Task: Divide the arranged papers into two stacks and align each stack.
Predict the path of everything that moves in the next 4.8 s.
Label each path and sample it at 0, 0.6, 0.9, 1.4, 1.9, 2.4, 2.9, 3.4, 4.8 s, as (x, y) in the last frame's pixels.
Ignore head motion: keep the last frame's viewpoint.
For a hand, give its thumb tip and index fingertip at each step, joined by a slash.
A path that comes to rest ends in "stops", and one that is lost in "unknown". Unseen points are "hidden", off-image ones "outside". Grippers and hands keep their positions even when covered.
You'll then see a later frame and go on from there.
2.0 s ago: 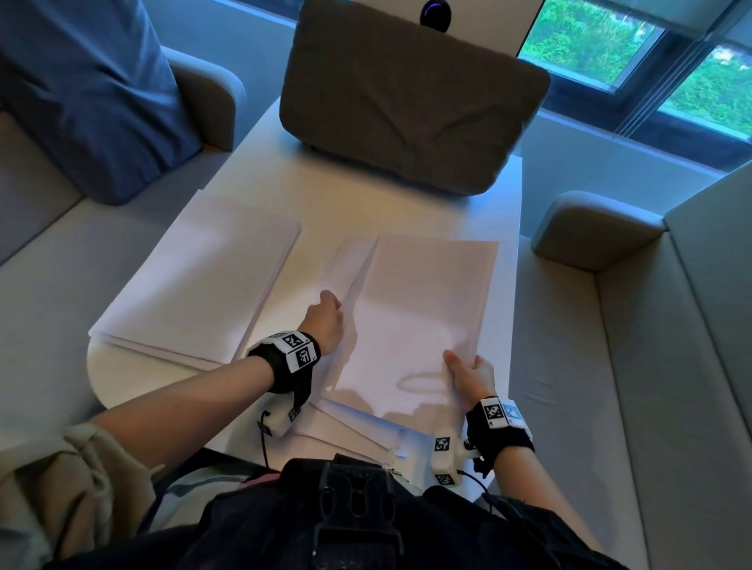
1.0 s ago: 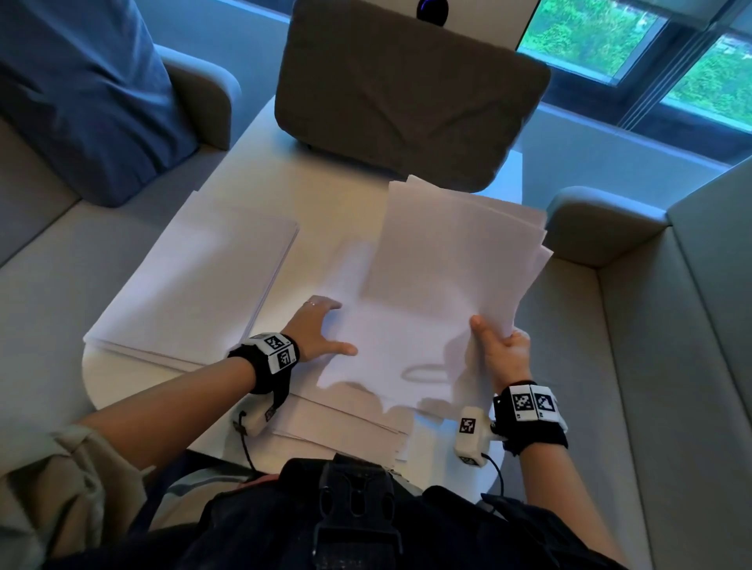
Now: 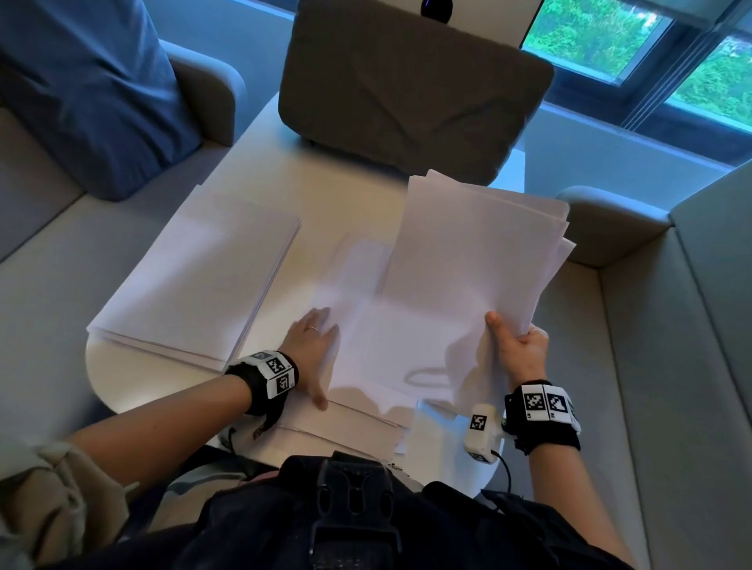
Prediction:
stack of white paper: (456, 291) (504, 250) (528, 238) (457, 288) (429, 325) (457, 240) (487, 228) (472, 219) (460, 201)
single white sheet: (353, 288) (367, 299) (362, 244) (400, 216) (394, 199) (385, 179) hidden hidden hidden
left hand: (331, 404)/(333, 322) (345, 355)/(338, 355) (300, 234)/(308, 224) (378, 175)/(393, 164) (362, 156)/(378, 146) (363, 172)/(361, 201) (320, 404)/(353, 340) (337, 350)/(360, 339) (385, 155)/(380, 149)
right hand: (487, 315)/(491, 324) (525, 289)/(525, 299) (544, 282)/(548, 278) (498, 277)/(519, 242) (492, 281)/(488, 246) (504, 255)/(507, 274) (512, 261)/(516, 278) (517, 247)/(515, 266) (571, 241)/(599, 248)

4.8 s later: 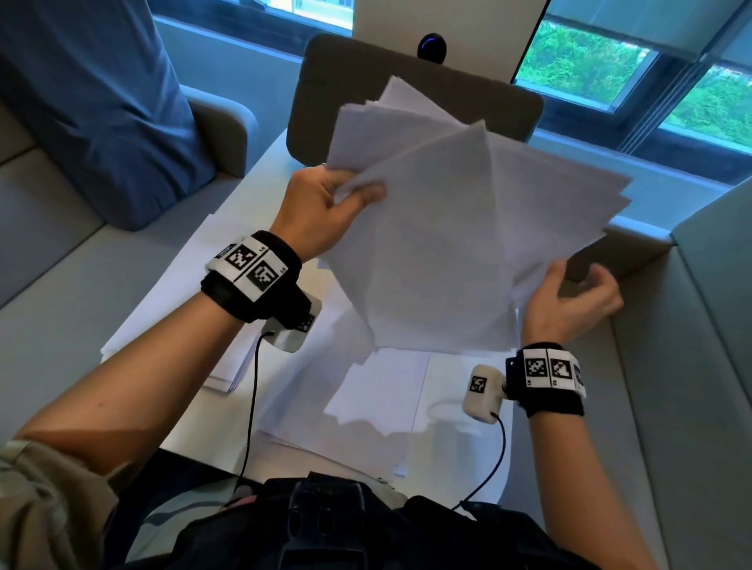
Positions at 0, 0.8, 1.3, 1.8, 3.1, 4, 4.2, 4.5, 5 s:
stack of white paper: (452, 223) (400, 343) (380, 352) (403, 322) (419, 278) (392, 270) (386, 273) (389, 275) (390, 279)
left hand: (379, 183)/(375, 178) (321, 312)/(317, 318) (319, 310)/(279, 279) (339, 299)/(336, 289) (400, 260)/(374, 254) (370, 212)/(348, 169) (355, 200)/(347, 186) (373, 230)/(347, 183) (365, 203)/(353, 181)
right hand: (561, 260)/(590, 266) (474, 344)/(487, 340) (446, 338)/(451, 330) (460, 331)/(479, 328) (443, 266)/(459, 287) (443, 236)/(475, 215) (457, 228)/(478, 207) (471, 219)/(476, 226) (492, 229)/(509, 206)

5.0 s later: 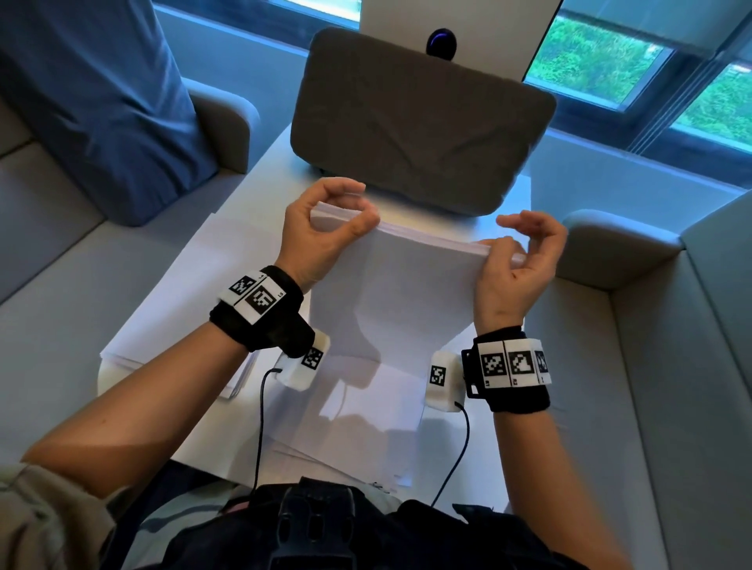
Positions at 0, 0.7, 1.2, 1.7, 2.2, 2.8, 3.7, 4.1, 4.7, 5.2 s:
stack of white paper: (399, 291) (386, 284) (386, 296) (385, 296) (379, 294) (387, 229) (413, 224) (398, 263) (409, 253) (408, 251)
left hand: (376, 212)/(362, 188) (354, 306)/(351, 295) (328, 352)/(337, 325) (330, 355)/(336, 330) (326, 354)/(334, 329) (364, 274)/(343, 250) (375, 223)/(360, 203) (374, 208)/(345, 164) (384, 215)/(361, 201) (377, 229)/(360, 207)
right hand: (507, 240)/(526, 218) (405, 342)/(420, 319) (401, 331)/(440, 322) (405, 319)/(436, 322) (409, 306)/(411, 295) (424, 292)/(430, 277) (444, 238)/(470, 224) (477, 219)/(488, 198) (458, 230)/(484, 223) (443, 247)/(470, 235)

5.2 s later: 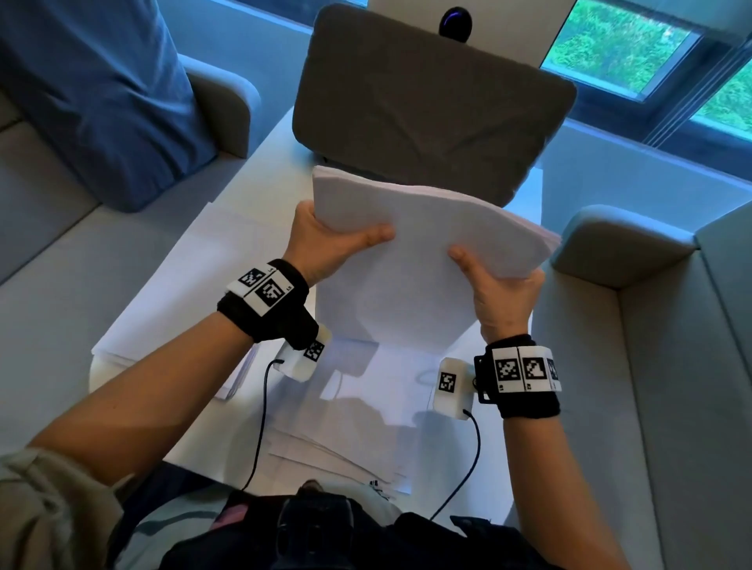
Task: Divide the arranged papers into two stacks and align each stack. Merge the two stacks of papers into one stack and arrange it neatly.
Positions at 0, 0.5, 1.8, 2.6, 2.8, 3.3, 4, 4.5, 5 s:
stack of white paper: (417, 256) (411, 249) (200, 296) (197, 291) (194, 290) (196, 290) (202, 288) stops
stack of white paper: hidden hidden (339, 336) (339, 336) (339, 336) (339, 336) (339, 336) (354, 346) (359, 348)
left hand: (384, 231)/(367, 207) (363, 271)/(358, 262) (144, 294)/(153, 284) (137, 285)/(151, 279) (124, 289)/(149, 293) (130, 287)/(152, 282) (243, 339)/(260, 340) (294, 381)/(300, 354) (307, 398)/(302, 342)
right hand: (454, 251)/(485, 240) (422, 300)/(424, 300) (257, 311)/(266, 317) (255, 313)/(271, 312) (268, 318)/(261, 333) (264, 322)/(259, 334) (391, 365)/(429, 381) (392, 366)/(433, 369) (404, 371)/(414, 364)

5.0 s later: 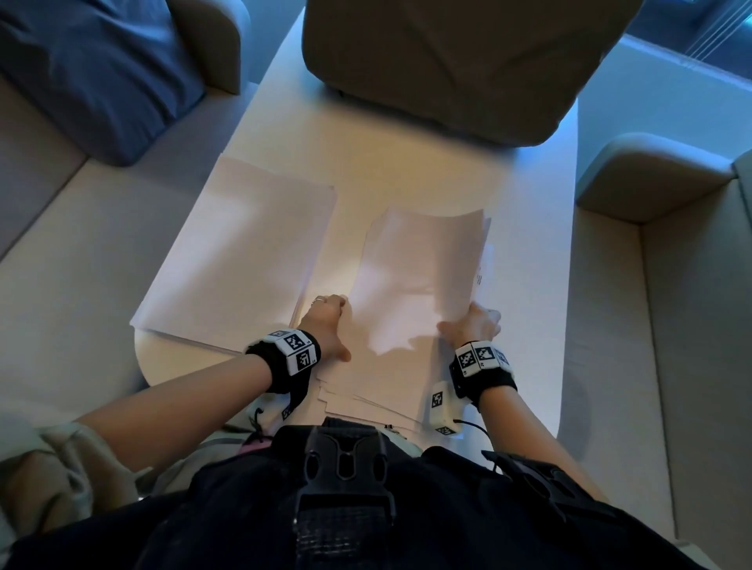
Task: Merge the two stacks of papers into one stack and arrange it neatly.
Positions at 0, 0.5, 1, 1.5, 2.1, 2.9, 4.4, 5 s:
stack of white paper: (411, 308) (426, 293) (535, 218) (528, 243) (503, 254) (580, 256) (502, 272) (546, 262)
left hand: (356, 358)/(342, 301) (370, 347)/(343, 286) (452, 267)/(438, 236) (485, 184)/(470, 145) (444, 153)/(445, 130) (576, 229)/(576, 216) (421, 254)/(408, 224) (520, 243)/(501, 236)
right hand: (448, 325)/(457, 318) (448, 319)/(458, 301) (527, 264)/(555, 241) (535, 235)/(570, 210) (570, 212)/(613, 179) (587, 240)/(592, 235) (536, 280)/(560, 272) (549, 257)/(545, 262)

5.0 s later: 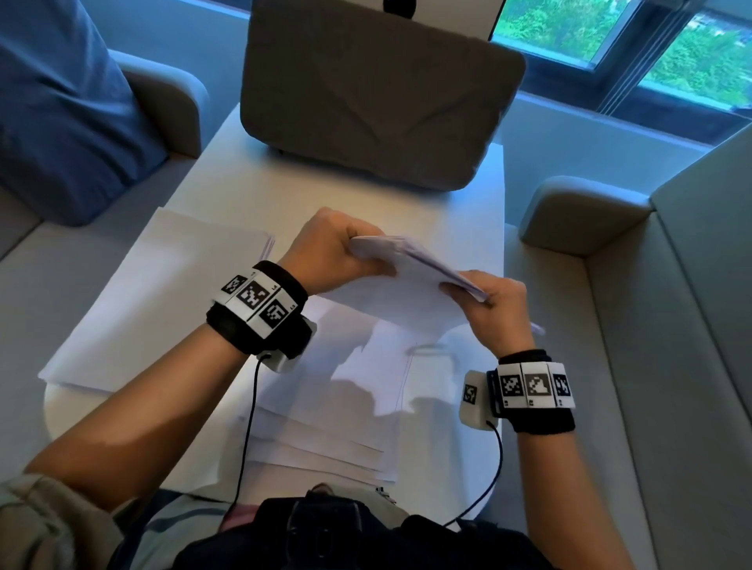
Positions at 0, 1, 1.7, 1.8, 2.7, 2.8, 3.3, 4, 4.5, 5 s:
stack of white paper: (411, 282) (518, 291) (453, 262) (439, 260) (186, 268) (172, 280) (167, 298) (164, 305) (178, 309) (177, 306)
left hand: (399, 268)/(385, 263) (466, 304)/(452, 281) (411, 284)/(400, 282) (393, 270)/(382, 269) (96, 308)/(104, 299) (82, 319)/(88, 319) (80, 343)/(87, 340) (74, 335)/(76, 326) (114, 241)/(120, 246) (121, 239)/(122, 245)
right hand: (443, 282)/(440, 286) (519, 319)/(556, 306) (460, 333)/(462, 340) (454, 335)/(453, 331) (343, 363)/(378, 345) (340, 366)/(377, 342) (337, 362)/(366, 348) (210, 363)/(222, 381) (248, 274)/(254, 286) (230, 276)/(251, 285)

